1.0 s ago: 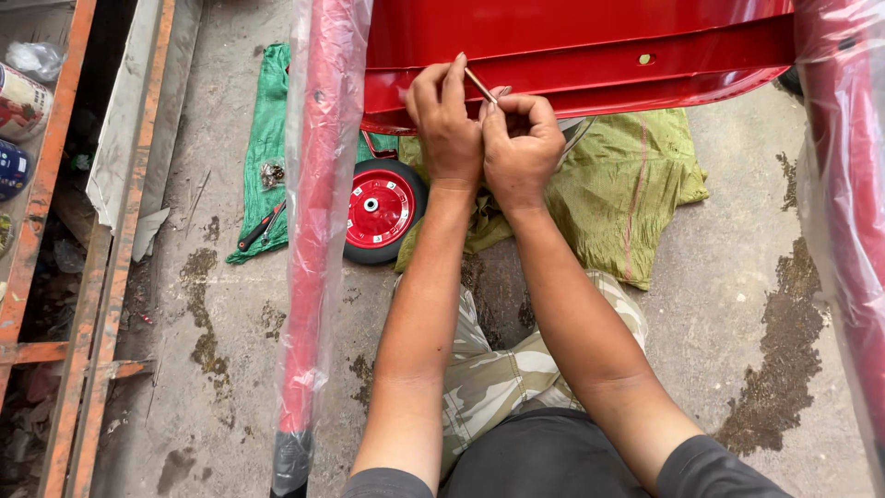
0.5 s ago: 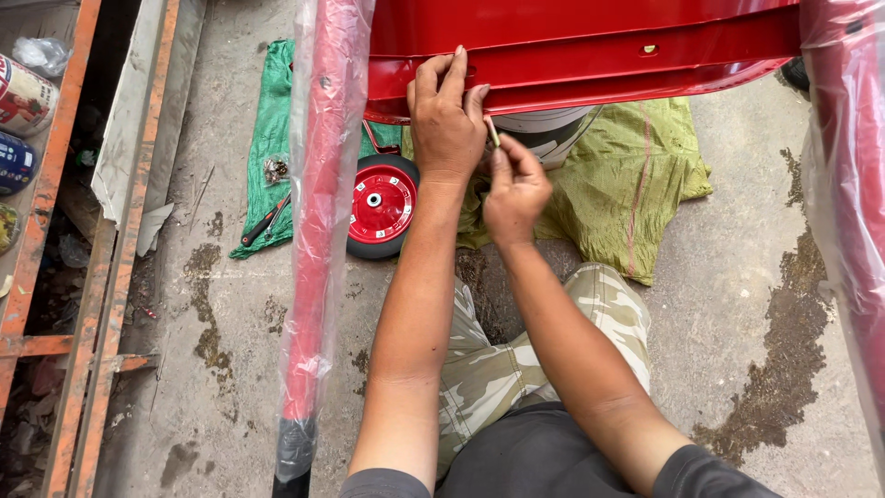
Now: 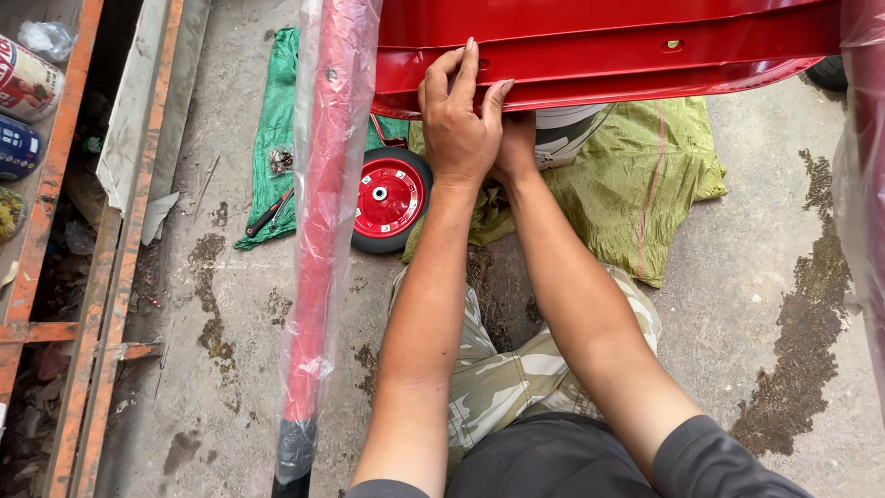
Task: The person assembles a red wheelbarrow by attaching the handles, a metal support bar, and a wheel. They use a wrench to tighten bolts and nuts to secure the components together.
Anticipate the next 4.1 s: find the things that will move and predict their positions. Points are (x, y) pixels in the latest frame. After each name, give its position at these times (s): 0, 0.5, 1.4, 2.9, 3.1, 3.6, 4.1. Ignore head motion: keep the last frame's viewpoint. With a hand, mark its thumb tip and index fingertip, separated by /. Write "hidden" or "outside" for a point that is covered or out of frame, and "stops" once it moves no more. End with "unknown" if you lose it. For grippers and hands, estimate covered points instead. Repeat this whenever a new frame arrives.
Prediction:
left hand: (507, 88)/(472, 48) (513, 92)/(472, 52) (484, 78)/(481, 64) (487, 76)/(478, 61) (485, 77)/(477, 49) (491, 77)/(480, 54) (486, 76)/(477, 57)
right hand: (482, 117)/(482, 110) (488, 122)/(490, 122) (495, 129)/(496, 140) (480, 116)/(497, 100) (486, 129)/(500, 124) (482, 108)/(504, 79) (505, 22)/(514, 21)

